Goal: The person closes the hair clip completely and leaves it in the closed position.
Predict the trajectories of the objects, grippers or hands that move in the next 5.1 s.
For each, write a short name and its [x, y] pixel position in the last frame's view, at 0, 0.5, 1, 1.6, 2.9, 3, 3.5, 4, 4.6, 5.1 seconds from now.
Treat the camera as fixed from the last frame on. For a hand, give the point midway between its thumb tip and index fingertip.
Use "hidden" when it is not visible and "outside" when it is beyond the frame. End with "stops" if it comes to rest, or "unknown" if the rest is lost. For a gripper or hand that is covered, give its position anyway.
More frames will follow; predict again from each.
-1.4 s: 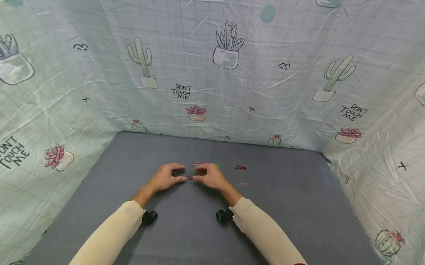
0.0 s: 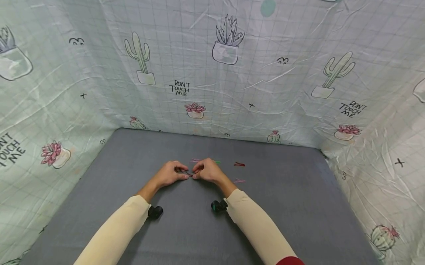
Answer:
red snap hair clip: [189, 174] [189, 174] [190, 174] [190, 174] [188, 167] [188, 165] [189, 160] [192, 153] [195, 150] [195, 147]
left hand: [186, 174] [186, 174] [186, 175] [185, 174] [184, 171] [184, 169] [185, 163] [187, 156] [190, 154] [190, 149]
right hand: [191, 175] [190, 176] [191, 178] [191, 178] [190, 171] [190, 169] [191, 162] [194, 156] [197, 153] [197, 150]

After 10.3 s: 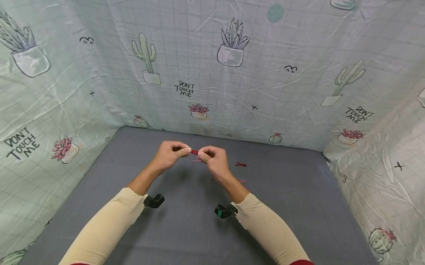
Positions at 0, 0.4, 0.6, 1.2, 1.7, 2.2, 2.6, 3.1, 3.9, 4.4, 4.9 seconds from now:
red snap hair clip: [195, 152] [193, 154] [193, 155] [192, 158] [191, 160] [191, 162] [190, 164] [188, 163] [188, 167] [187, 170] [188, 170]
left hand: [189, 150] [188, 153] [188, 154] [187, 158] [186, 161] [185, 163] [185, 164] [183, 164] [182, 167] stops
right hand: [197, 154] [196, 155] [195, 156] [194, 159] [193, 161] [193, 161] [192, 164] [190, 164] [188, 169] [187, 172] [187, 172]

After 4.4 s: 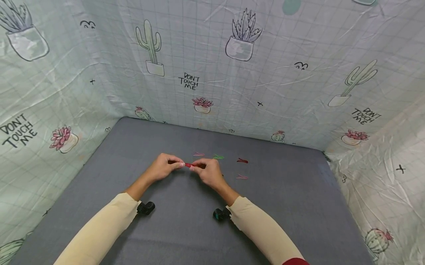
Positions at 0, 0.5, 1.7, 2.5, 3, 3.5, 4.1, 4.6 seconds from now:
left hand: [183, 165] [183, 166] [181, 169] [181, 171] [181, 170] [184, 161] [191, 155] [194, 150]
right hand: [189, 168] [188, 168] [187, 171] [187, 173] [189, 171] [192, 164] [197, 155] [201, 150]

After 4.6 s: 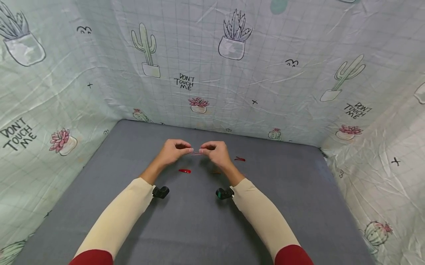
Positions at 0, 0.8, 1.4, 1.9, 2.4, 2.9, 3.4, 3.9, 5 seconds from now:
pink snap hair clip: [196, 154] [196, 154] [196, 154] [196, 154] [196, 154] [197, 154] [197, 155] [197, 150] [200, 143]
left hand: [191, 149] [191, 147] [190, 152] [192, 154] [193, 154] [193, 155] [193, 155] [193, 151] [196, 142]

